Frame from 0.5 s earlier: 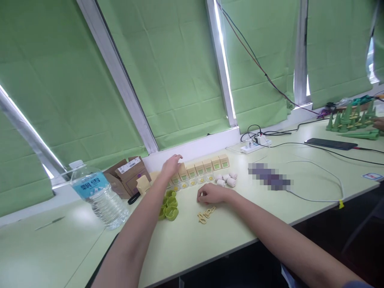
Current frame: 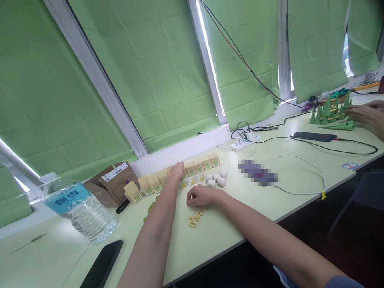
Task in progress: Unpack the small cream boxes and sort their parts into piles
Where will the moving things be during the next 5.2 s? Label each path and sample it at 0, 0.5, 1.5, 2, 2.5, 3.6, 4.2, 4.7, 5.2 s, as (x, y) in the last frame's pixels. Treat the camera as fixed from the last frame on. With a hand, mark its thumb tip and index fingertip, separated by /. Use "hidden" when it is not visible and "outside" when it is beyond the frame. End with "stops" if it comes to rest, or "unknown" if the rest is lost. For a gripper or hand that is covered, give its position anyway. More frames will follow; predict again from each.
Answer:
small cream box with green label: (180, 169) (181, 164) (187, 186) (190, 183) (191, 186) (189, 184) (189, 187) (189, 195) (190, 193)
left hand: (183, 173)/(184, 166) (184, 167)/(180, 156) (185, 193)/(186, 180) (185, 186)/(186, 182) (186, 188)/(187, 182) (176, 187)/(179, 180) (174, 188)/(175, 187) (181, 188)/(185, 182) (193, 193)/(190, 182)
right hand: (191, 204)/(189, 207) (192, 198)/(190, 199) (186, 186)/(190, 172) (188, 195)/(188, 173) (188, 197)/(186, 175) (185, 194)/(188, 180) (186, 198)/(188, 182) (186, 187)/(184, 183) (191, 180)/(187, 182)

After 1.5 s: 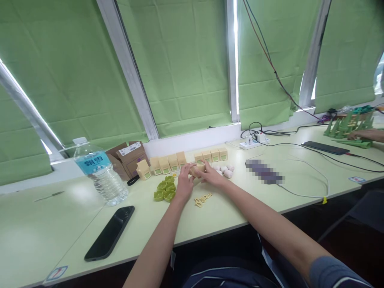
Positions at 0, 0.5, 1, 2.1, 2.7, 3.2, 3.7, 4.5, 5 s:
small cream box with green label: (196, 170) (199, 169) (199, 171) (198, 169) (197, 172) (197, 178) (198, 177) stops
left hand: (193, 176)/(196, 164) (194, 171)/(195, 168) (195, 172)/(196, 167) (187, 169)/(189, 164) (184, 170)/(185, 169) (191, 171)/(195, 167) (201, 177)/(199, 167) (201, 176)/(198, 168) (202, 177)/(198, 170)
right hand: (196, 170)/(200, 159) (196, 179)/(198, 160) (196, 181)/(196, 161) (194, 176)/(197, 165) (194, 180)/(197, 167) (196, 171)/(194, 168) (201, 166)/(196, 167) (203, 169)/(197, 167) (202, 171)/(197, 172)

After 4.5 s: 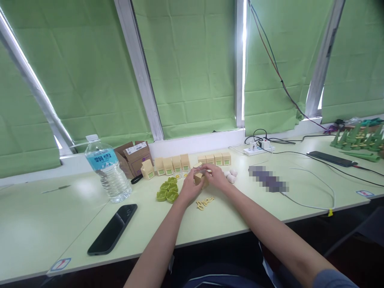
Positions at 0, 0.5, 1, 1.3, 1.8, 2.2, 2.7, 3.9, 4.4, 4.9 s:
small cream box with green label: (200, 179) (200, 178) (203, 171) (200, 172) (195, 173) (193, 173) (200, 173) (200, 174) (197, 174) (200, 174)
green plastic shell: hidden hidden hidden hidden (206, 163) (209, 181) (213, 179) stops
left hand: (204, 179)/(202, 171) (205, 180)/(201, 173) (200, 181)/(203, 174) (199, 181)/(201, 168) (197, 179)/(194, 165) (197, 178)/(195, 168) (200, 179)/(202, 169) (200, 177)/(198, 163) (196, 180)/(197, 168) (199, 182)/(201, 175)
right hand: (207, 172)/(200, 170) (205, 174)/(200, 175) (204, 176)/(200, 176) (203, 170)/(200, 171) (210, 162)/(209, 162) (206, 171)/(201, 173) (202, 180)/(202, 183) (203, 176)/(201, 172) (203, 180)/(198, 175) (202, 183)/(203, 183)

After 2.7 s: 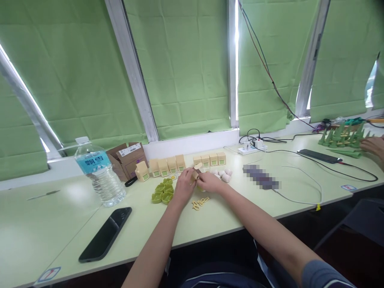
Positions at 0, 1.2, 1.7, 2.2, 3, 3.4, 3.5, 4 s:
left hand: (195, 180)/(197, 170) (195, 178)/(193, 164) (192, 181)/(192, 168) (194, 182)/(196, 175) (195, 175)/(192, 166) (190, 172)/(189, 166) (190, 173)/(190, 167) (194, 174)/(190, 176)
right hand: (198, 180)/(198, 184) (198, 176)/(197, 172) (199, 181)/(193, 176) (198, 184)/(199, 184) (200, 171)/(201, 171) (200, 170)/(201, 170) (200, 170)/(202, 170) (204, 164)/(205, 166)

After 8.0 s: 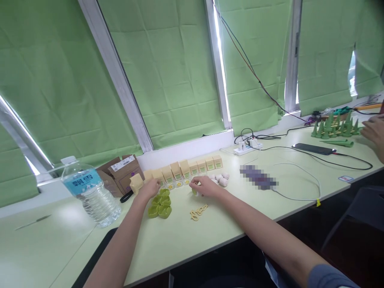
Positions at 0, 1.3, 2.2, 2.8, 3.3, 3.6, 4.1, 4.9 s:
green plastic shell: (194, 190) (185, 184) (187, 187) (187, 185) (188, 184) (188, 184) (184, 180) (188, 183)
left hand: (163, 186)/(162, 184) (192, 183)/(189, 179) (189, 182)/(193, 183) (191, 182)/(193, 184) (197, 187)/(193, 178) (196, 189)/(192, 179) (189, 184)/(184, 176) (193, 187)/(190, 175)
right hand: (190, 184)/(191, 188) (190, 187)/(188, 178) (190, 189)/(185, 182) (191, 188)/(189, 184) (193, 179)/(191, 177) (193, 179)/(192, 174) (193, 180)/(192, 171) (193, 183)/(192, 182)

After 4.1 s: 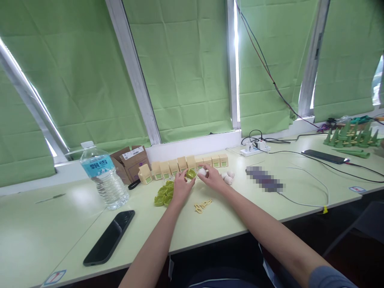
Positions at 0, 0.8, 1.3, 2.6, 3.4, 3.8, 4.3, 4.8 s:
green plastic shell: (191, 174) (195, 176) (196, 176) (196, 177) (196, 177) (197, 176) (200, 176) (198, 172)
left hand: (195, 178)/(190, 170) (198, 182)/(196, 170) (191, 180)/(196, 171) (191, 179)/(193, 176) stops
right hand: (199, 174)/(199, 166) (199, 178)/(197, 176) (200, 177)/(197, 177) (198, 178)/(196, 177) (199, 179)/(197, 178) (200, 179)/(197, 177) stops

